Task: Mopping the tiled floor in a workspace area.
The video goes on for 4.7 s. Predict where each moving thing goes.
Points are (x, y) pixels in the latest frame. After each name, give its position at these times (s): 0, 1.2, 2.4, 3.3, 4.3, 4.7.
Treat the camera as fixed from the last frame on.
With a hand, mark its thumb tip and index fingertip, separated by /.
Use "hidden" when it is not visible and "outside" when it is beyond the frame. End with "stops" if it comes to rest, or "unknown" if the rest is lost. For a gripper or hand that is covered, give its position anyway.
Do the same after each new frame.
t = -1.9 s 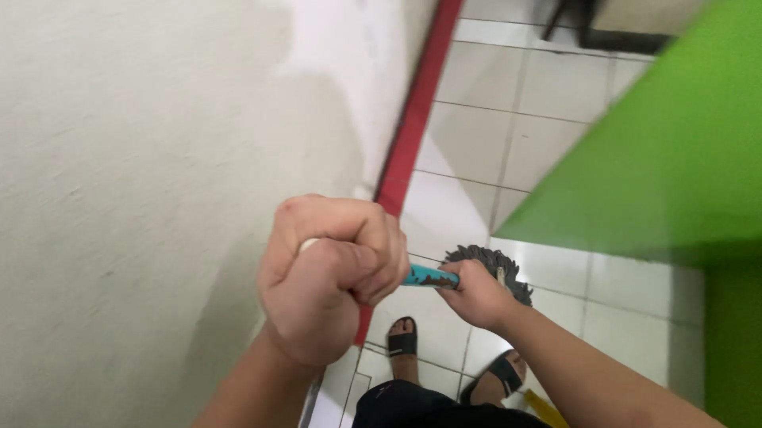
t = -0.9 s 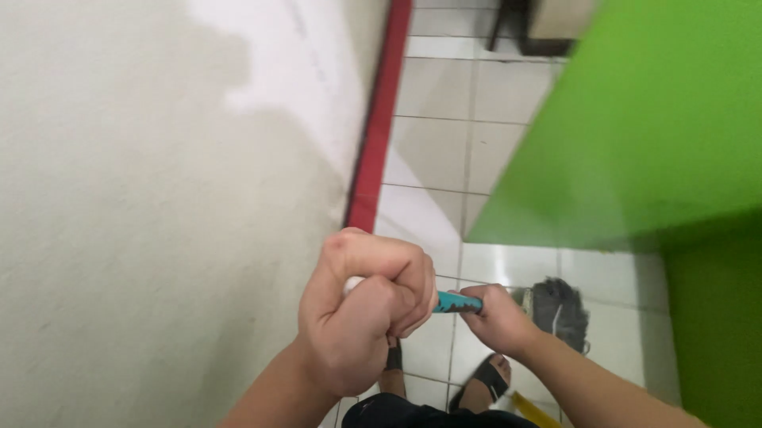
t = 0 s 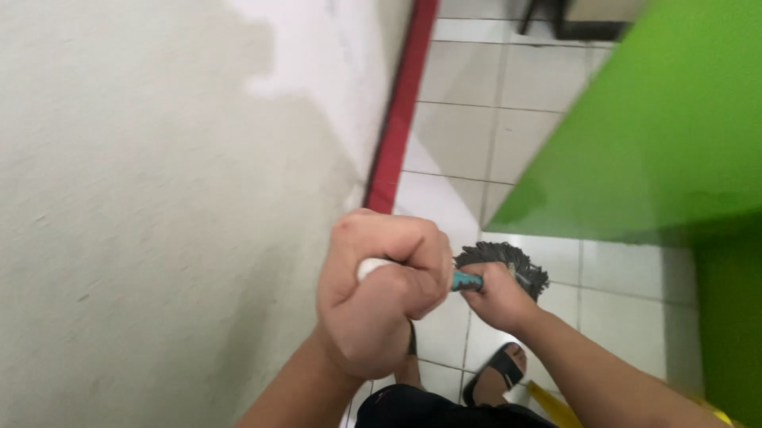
mop with teal handle and gray string head: (467, 282) (495, 213) (643, 307) (509, 132) (538, 334) (518, 302)
left hand: (411, 281)/(398, 300) (460, 141)/(467, 145) (665, 239)/(634, 241) outside/(487, 5) (531, 248)/(526, 245) (518, 214)/(519, 218)
right hand: (463, 290)/(462, 291) (477, 246)/(473, 245) (603, 331)/(599, 327) (487, 187)/(488, 186) (494, 337)/(490, 337) (503, 309)/(496, 322)

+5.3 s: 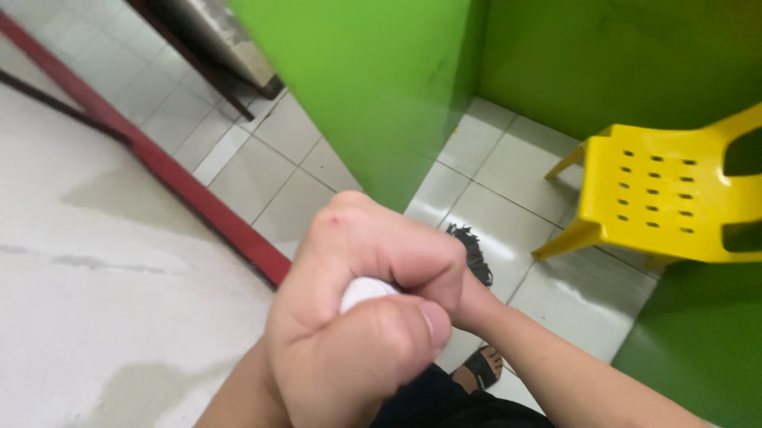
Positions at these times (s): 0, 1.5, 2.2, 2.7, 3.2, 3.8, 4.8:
mop with teal handle and gray string head: (469, 256) (324, 161) (516, 345) (528, 362) (345, 128) (394, 231) (325, 167)
left hand: (417, 320)/(406, 312) (146, 89)/(150, 72) (468, 276)/(452, 271) (426, 238)/(409, 245) (230, 56)/(227, 35) (288, 120)/(283, 131) (208, 43)/(209, 58)
right hand: (401, 278)/(397, 285) (331, 224)/(329, 227) (497, 352)/(501, 356) (475, 344)/(481, 347) (329, 168)/(321, 171) (421, 273)/(419, 274) (366, 224)/(366, 227)

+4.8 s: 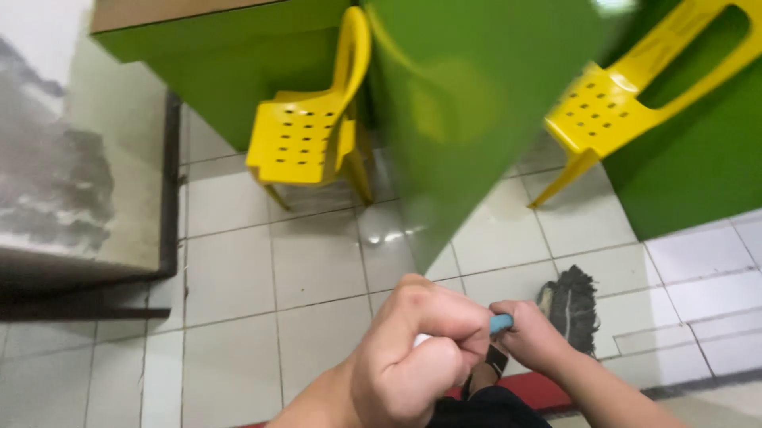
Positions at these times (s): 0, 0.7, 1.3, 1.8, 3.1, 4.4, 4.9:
mop with teal handle and gray string head: (501, 322) (390, 328) (603, 365) (412, 338) (376, 378) (216, 242) (335, 287)
left hand: (447, 356)/(437, 370) (268, 366)/(262, 378) outside (283, 345)/(288, 351) (221, 393)/(238, 406) (65, 193)/(89, 221) (230, 282)/(247, 292)
right hand: (494, 322)/(496, 323) (412, 331)/(409, 328) (548, 380)/(552, 366) (439, 343)/(438, 326) (412, 371)/(412, 344) (267, 261)/(275, 257) (349, 309)/(369, 293)

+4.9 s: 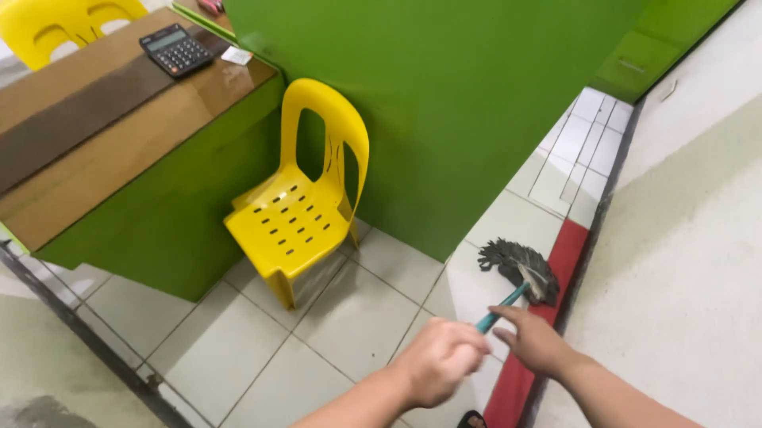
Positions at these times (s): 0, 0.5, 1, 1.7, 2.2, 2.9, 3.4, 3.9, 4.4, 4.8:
mop with teal handle and gray string head: (500, 310) (394, 306) (394, 314) (558, 295) (441, 300) (255, 410) (427, 376) (416, 377) (219, 407) (245, 366)
left hand: (476, 354)/(483, 356) (330, 291)/(334, 325) (332, 272)/(335, 340) (558, 300)/(560, 320) (401, 307)/(405, 338) outside outside outside outside outside
right hand: (498, 333)/(495, 309) (397, 321)/(404, 313) (377, 326)/(387, 326) (533, 305)/(524, 293) (442, 304)/(438, 303) (278, 393)/(289, 394) (433, 371)/(426, 362) (436, 370)/(434, 363) outside/(210, 427) (270, 394)/(260, 402)

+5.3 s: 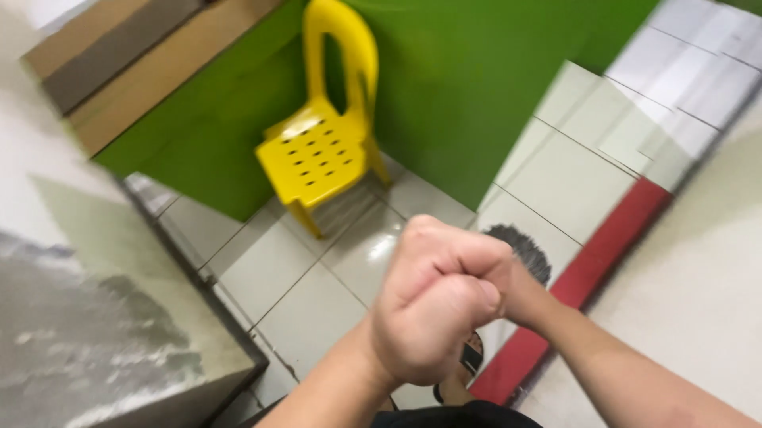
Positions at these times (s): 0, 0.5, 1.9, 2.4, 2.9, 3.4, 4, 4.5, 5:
mop with teal handle and gray string head: (519, 250) (505, 316) (200, 378) (359, 278) (292, 376) (314, 313) (334, 258) (363, 223) (358, 349)
left hand: (480, 297)/(464, 317) (451, 353)/(443, 368) outside (309, 364)/(317, 381) outside outside (332, 314)/(348, 316) (389, 250)/(371, 264) outside
right hand: (467, 287)/(460, 292) (515, 315)/(510, 315) (294, 354)/(293, 371) (377, 270)/(393, 260) (341, 356)/(337, 357) outside (367, 258)/(366, 247) (374, 228)/(375, 219) (379, 326)/(370, 331)

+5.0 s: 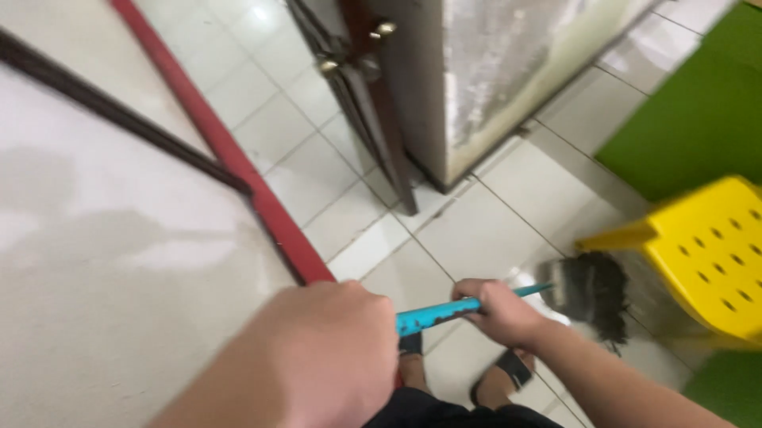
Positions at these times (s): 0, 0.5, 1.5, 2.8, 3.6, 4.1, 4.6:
mop with teal handle and gray string head: (452, 310) (404, 311) (564, 312) (490, 263) (560, 320) outside outside
left hand: (378, 358)/(370, 369) (350, 347)/(343, 360) (520, 339)/(519, 314) (457, 314)/(444, 314) (584, 427)/(562, 419) outside outside
right hand: (462, 319)/(458, 307) (406, 318)/(410, 315) (553, 315)/(566, 314) (475, 268)/(485, 274) (552, 304)/(540, 300) outside (513, 390)/(523, 390)

